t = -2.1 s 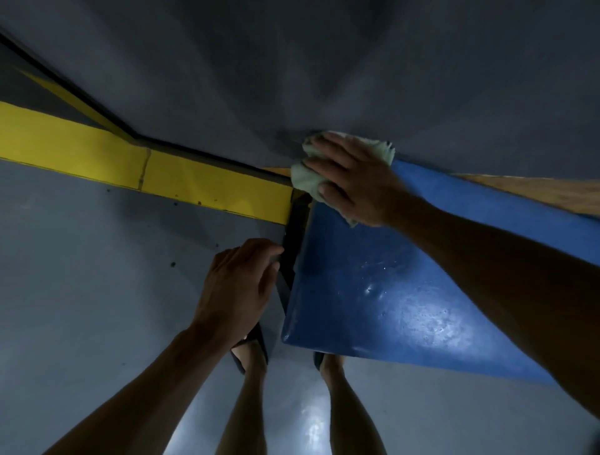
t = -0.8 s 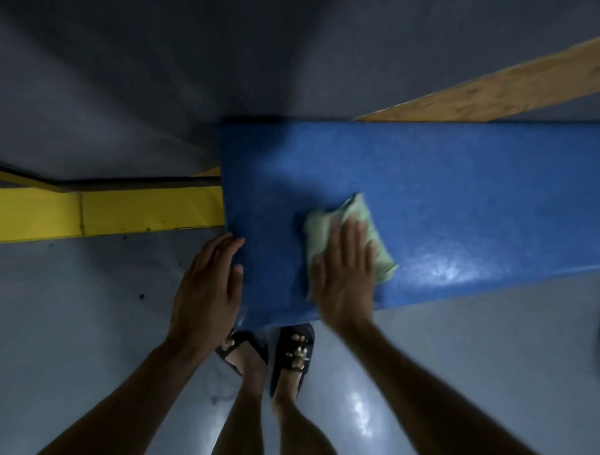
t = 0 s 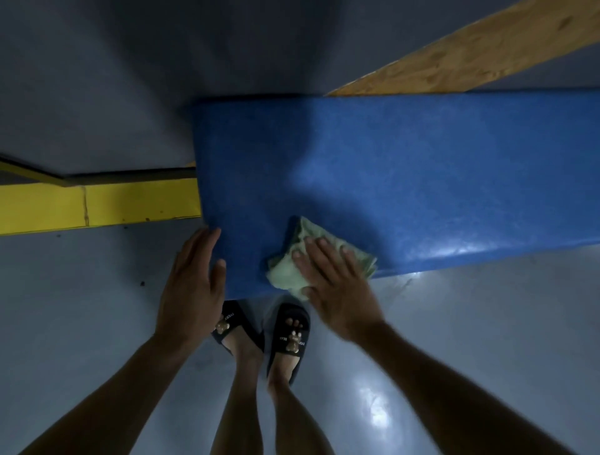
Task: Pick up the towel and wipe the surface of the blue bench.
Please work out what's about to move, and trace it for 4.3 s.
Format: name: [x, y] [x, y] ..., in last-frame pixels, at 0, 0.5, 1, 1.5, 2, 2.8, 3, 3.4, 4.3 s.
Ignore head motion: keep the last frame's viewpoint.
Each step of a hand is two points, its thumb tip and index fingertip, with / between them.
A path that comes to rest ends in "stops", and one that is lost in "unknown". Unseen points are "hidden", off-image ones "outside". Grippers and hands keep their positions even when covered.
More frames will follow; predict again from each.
light green towel: [315, 257] [307, 252] [278, 197] [226, 267] [206, 192] [251, 271] [339, 255] [273, 251] [431, 247]
left hand: [219, 259]/[214, 228] [190, 288]/[188, 260] [150, 286]/[156, 264] [137, 278]/[144, 260] [121, 270]/[129, 254] [181, 241]/[177, 213] [195, 236]/[194, 208] [207, 227]/[208, 202] [414, 234]/[413, 223]
right hand: [306, 285]/[300, 249] [278, 271]/[297, 237] [247, 205]/[265, 172] [224, 298]/[206, 286] [181, 248]/[212, 241] [242, 295]/[232, 265] [324, 273]/[334, 241] [249, 277]/[256, 242] [421, 270]/[417, 237]

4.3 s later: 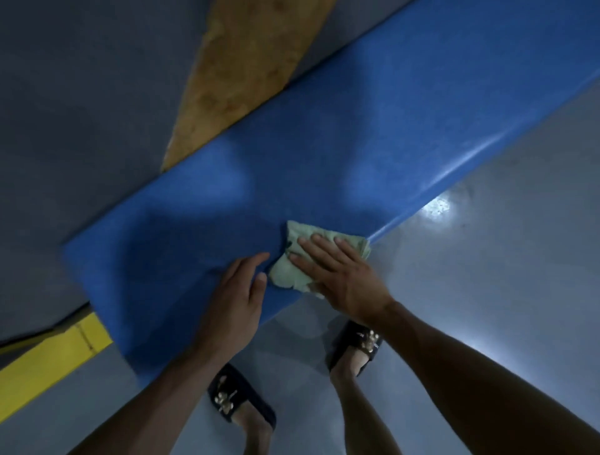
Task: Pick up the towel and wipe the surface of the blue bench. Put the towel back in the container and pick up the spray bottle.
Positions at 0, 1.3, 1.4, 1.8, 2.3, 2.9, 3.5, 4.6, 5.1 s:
light green towel: [316, 255] hidden hidden hidden hidden hidden outside outside outside

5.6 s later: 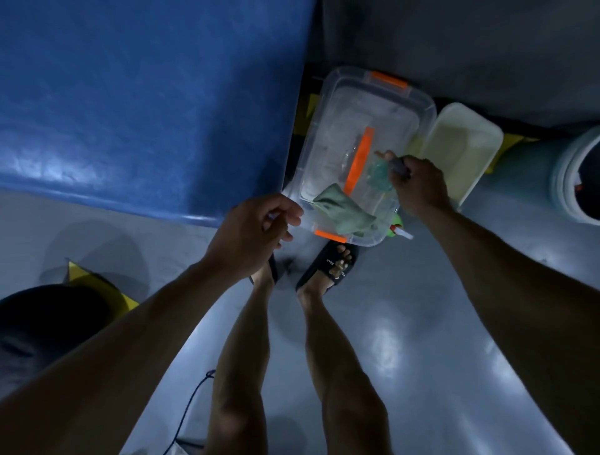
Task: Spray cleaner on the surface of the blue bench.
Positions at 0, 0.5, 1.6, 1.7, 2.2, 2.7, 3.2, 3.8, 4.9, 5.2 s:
teal spray bottle with grey head: [385, 172] [313, 225] outside hidden hidden hidden [450, 429] [435, 319] [259, 331] [189, 298]
left hand: [279, 217]/[297, 216] [320, 201]/[317, 187] unknown
right hand: [392, 170]/[398, 177] [318, 217]/[318, 211] unknown

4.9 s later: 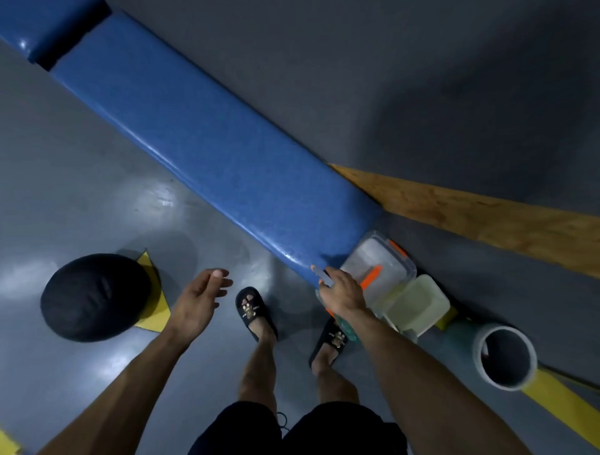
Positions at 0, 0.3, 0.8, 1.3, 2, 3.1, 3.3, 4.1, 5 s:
teal spray bottle with grey head: [339, 310] [325, 286] [327, 264] [310, 238] [279, 232] [197, 197] [200, 180] [189, 152] [117, 120]
left hand: [217, 270]/[229, 274] [174, 251]/[188, 259] [161, 220]/[183, 231] [173, 199]/[192, 214] [150, 187]/[166, 196] [34, 123]/[64, 143] [38, 109]/[68, 133] [39, 70]/[66, 93] outside
right hand: [323, 284]/[322, 281] [316, 251]/[316, 251] [311, 228]/[310, 229] [296, 209]/[297, 210] [255, 212]/[256, 214] [173, 181]/[180, 181] [190, 155]/[196, 156] [163, 141]/[167, 143] [108, 98]/[110, 101]

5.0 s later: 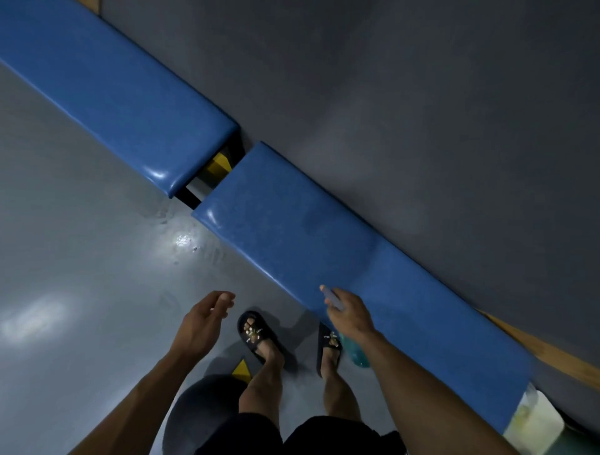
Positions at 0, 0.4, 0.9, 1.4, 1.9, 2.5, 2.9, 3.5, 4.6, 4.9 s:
teal spray bottle with grey head: [349, 338] [329, 319] [314, 306] [293, 274] [306, 227] [254, 220] [239, 196] [153, 201] [141, 150] [170, 118]
left hand: [224, 292]/[234, 298] [178, 284]/[193, 290] [150, 276]/[172, 279] [135, 250]/[156, 256] [143, 202]/[162, 212] [102, 197]/[123, 206] [34, 162]/[63, 177] outside/[4, 170] outside/[2, 90] outside/[2, 84]
right hand: [329, 305]/[328, 305] [318, 282]/[319, 286] [297, 270]/[297, 276] [277, 243]/[277, 246] [288, 195]/[288, 202] [240, 193]/[240, 194] [229, 163]/[229, 167] [141, 174]/[148, 175] [129, 130]/[133, 129] [163, 93]/[165, 95]

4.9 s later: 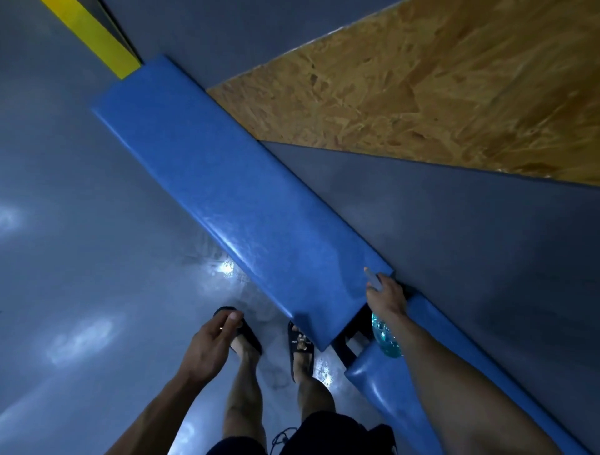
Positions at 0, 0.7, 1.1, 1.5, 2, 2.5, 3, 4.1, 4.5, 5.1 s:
teal spray bottle with grey head: [383, 326] [291, 330] [309, 280] [261, 286] [253, 253] [249, 223] [183, 210] [133, 158] [164, 122] [122, 122]
left hand: [235, 314]/[246, 318] [172, 271]/[181, 272] [119, 247]/[138, 252] [110, 224]/[132, 232] [115, 186]/[131, 198] [114, 165]/[126, 175] [43, 135]/[59, 148] outside/[3, 100] [7, 54]/[24, 66] [1, 40]/[14, 49]
right hand: [371, 290]/[371, 290] [273, 296]/[276, 295] [304, 240]/[304, 239] [248, 254]/[252, 258] [245, 222]/[247, 221] [240, 197]/[241, 198] [178, 180]/[180, 180] [135, 133]/[130, 129] [168, 100]/[162, 102] [119, 98]/[121, 101]

